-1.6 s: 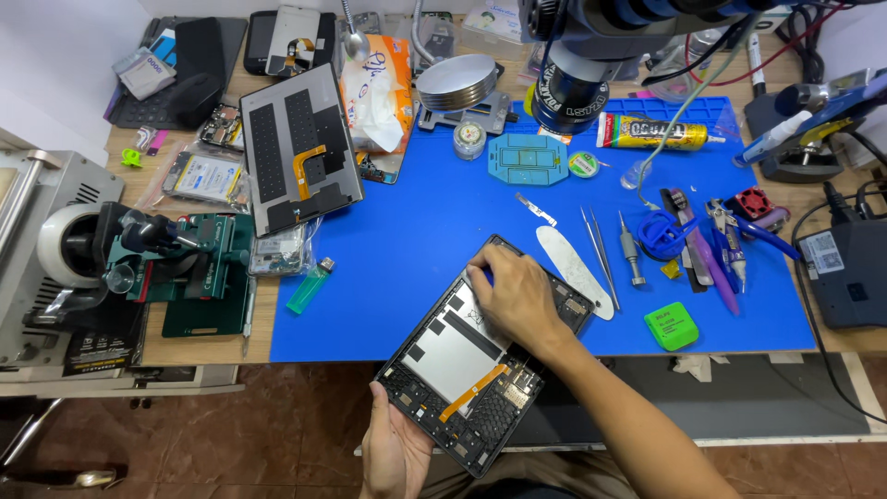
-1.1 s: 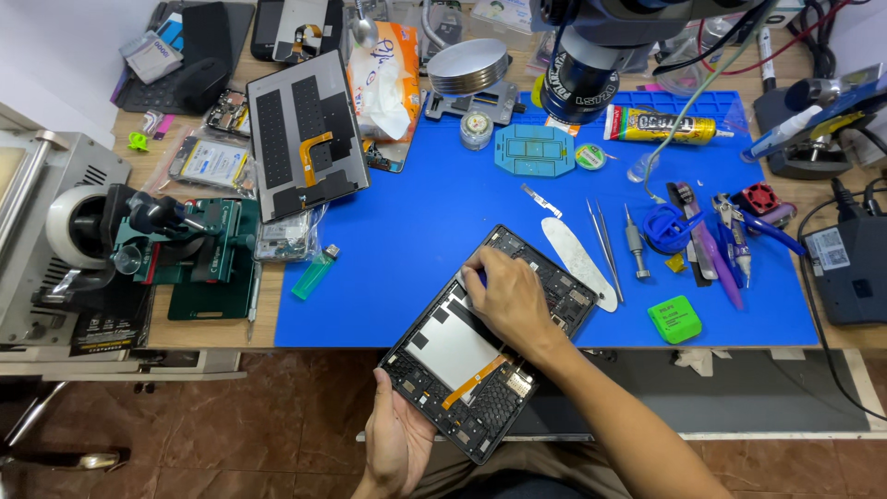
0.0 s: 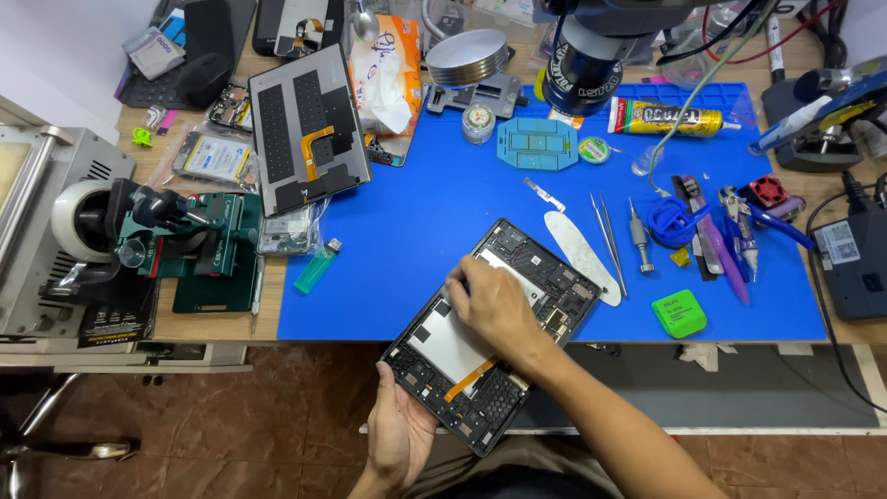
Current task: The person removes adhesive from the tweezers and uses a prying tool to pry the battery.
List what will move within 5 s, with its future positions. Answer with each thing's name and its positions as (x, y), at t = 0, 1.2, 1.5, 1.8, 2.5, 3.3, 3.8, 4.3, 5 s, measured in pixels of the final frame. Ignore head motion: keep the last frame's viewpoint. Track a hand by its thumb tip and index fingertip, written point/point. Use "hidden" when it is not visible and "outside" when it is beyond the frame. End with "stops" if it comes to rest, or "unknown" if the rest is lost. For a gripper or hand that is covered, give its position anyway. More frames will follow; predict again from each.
opened tablet with exposed battery: (491, 338) (466, 338) (432, 338) (441, 334) (462, 301) stops
blue-handled metal pry tool: (462, 284) (615, 238) (619, 281) (644, 313) (626, 302) (577, 333) (578, 338) (572, 341) (556, 342)
left hand: (380, 362)/(427, 334) (344, 348)/(386, 327) (323, 255)/(344, 306) (413, 207)/(412, 257) (455, 185)/(457, 211) (439, 191)/(452, 192) (438, 193)/(450, 194) stops
right hand: (449, 280)/(451, 290) (598, 226)/(587, 219) (623, 253)/(613, 256) (645, 280)/(634, 290) (642, 287)/(606, 271) (575, 345)/(570, 324) (578, 352)/(575, 328) (576, 356)/(571, 323) (565, 360)/(556, 317)

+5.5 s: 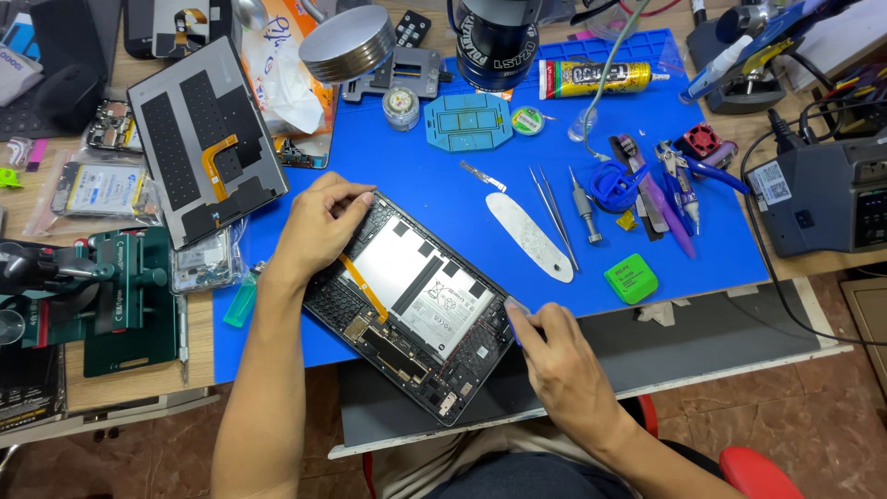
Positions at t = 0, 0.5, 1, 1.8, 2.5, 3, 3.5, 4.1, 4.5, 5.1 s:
blue-handled metal pry tool: (516, 323) (511, 320) (497, 305) (527, 304) (556, 304) (555, 313) (545, 311) (525, 304) (514, 296) (444, 240)
right hand: (536, 336)/(511, 302) (543, 337)/(509, 298) (518, 317)/(493, 285) (517, 318)/(491, 284) (538, 306)/(542, 291) (529, 309)/(531, 308) (523, 305)/(538, 318) (511, 294)/(523, 304) (499, 289)/(511, 296) (434, 242)/(445, 244)

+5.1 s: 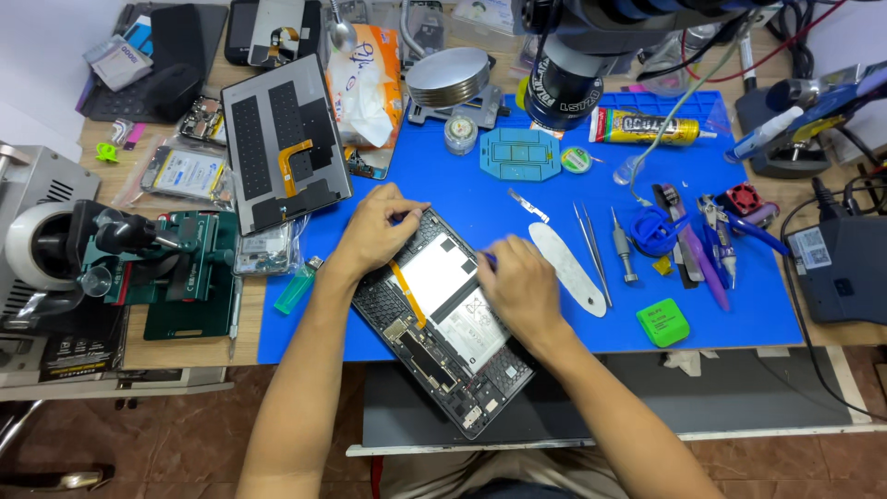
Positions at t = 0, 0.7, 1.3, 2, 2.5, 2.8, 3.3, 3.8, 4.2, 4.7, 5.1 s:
blue-handled metal pry tool: (489, 259) (494, 279) (493, 256) (491, 229) (601, 342) (588, 356) (565, 363) (553, 355) (545, 352) (530, 338) (538, 340)
right hand: (480, 259)/(489, 263) (493, 278)/(498, 278) (453, 224)/(454, 227) (472, 230)/(478, 223) (585, 357)/(588, 314) (572, 372)/(578, 330) (552, 369)/(568, 332) (536, 361)/(554, 338) (534, 355)/(545, 335) (516, 341)/(531, 324) (561, 355)/(544, 322)

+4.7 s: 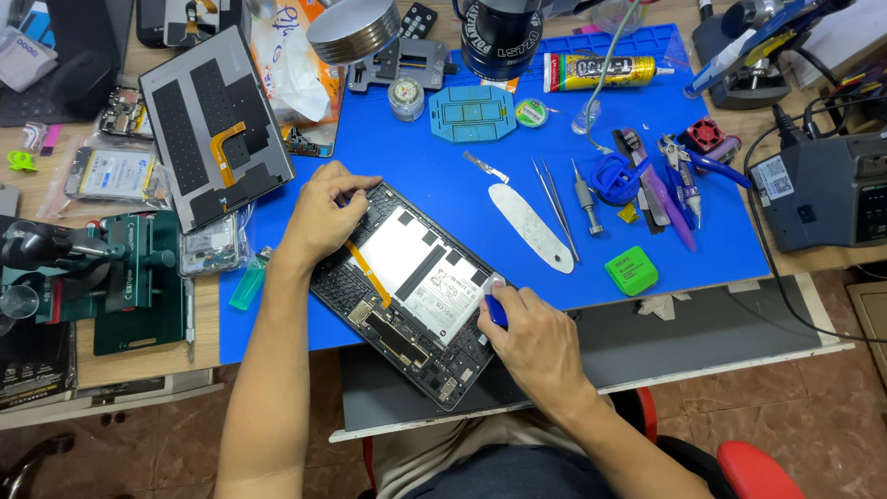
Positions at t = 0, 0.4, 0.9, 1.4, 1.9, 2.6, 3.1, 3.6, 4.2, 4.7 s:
blue-handled metal pry tool: (495, 305) (503, 306) (479, 293) (474, 288) (462, 274) (458, 271) (421, 240) (410, 231) (403, 225) (385, 210)
right hand: (481, 309)/(495, 290) (528, 317)/(507, 286) (502, 306)/(487, 272) (505, 305)/(481, 268) (481, 290)/(471, 258) (483, 285)/(466, 253) (433, 247)/(432, 224) (424, 238)/(423, 218) (415, 231)/(416, 212) (406, 219)/(400, 199)

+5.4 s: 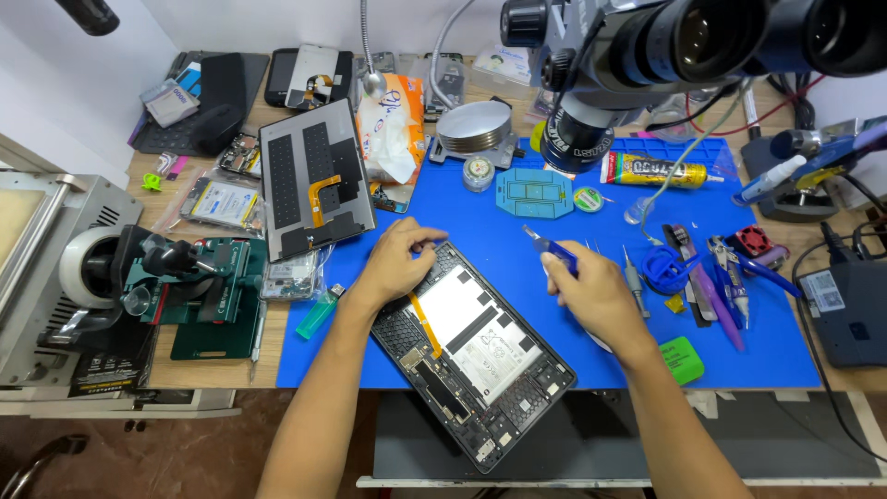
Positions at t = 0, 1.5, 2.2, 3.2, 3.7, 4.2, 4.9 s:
opened tablet with exposed battery: (468, 355) (464, 353) (464, 353) (464, 353) (464, 353) (467, 354) (501, 357)
blue-handled metal pry tool: (554, 251) (616, 323) (656, 388) (603, 376) (582, 377) (623, 375) (666, 395)
left hand: (428, 250)/(446, 236) (538, 308)/(529, 307) (623, 388)/(602, 384) (594, 484)/(596, 473) (443, 394)/(424, 360) (438, 425)/(445, 412) (420, 412)/(421, 408)
right hand: (548, 262)/(541, 259) (612, 322)/(602, 318) (642, 383)/(639, 379) (576, 381)/(581, 377) (578, 380)/(580, 379) (592, 365)/(592, 384) (623, 384)/(628, 386)

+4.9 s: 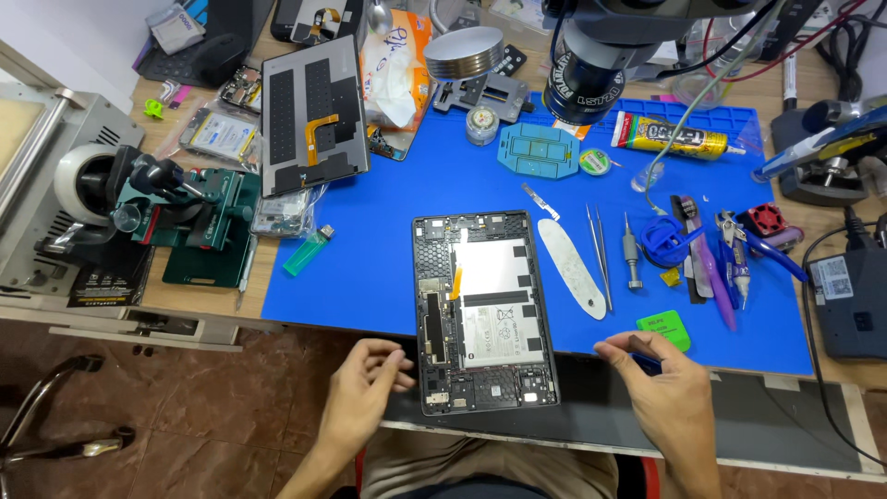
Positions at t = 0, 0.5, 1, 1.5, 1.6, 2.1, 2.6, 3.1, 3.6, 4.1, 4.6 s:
blue-handled metal pry tool: (643, 360) (585, 287) (536, 224) (526, 225) hidden hidden hidden hidden hidden (540, 215) (538, 213)
left hand: (398, 355)/(401, 353) (392, 208)/(395, 176) (429, 227)/(430, 215) stops
right hand: (602, 346)/(607, 348) (592, 225)/(606, 220) (520, 226)/(523, 215) (510, 223)/(513, 221) (502, 228)/(505, 222) (530, 222)/(518, 215) (539, 219)/(526, 218) (515, 220)/(511, 219) (523, 217)/(517, 219) (534, 216)/(528, 206) (525, 207)/(525, 203)

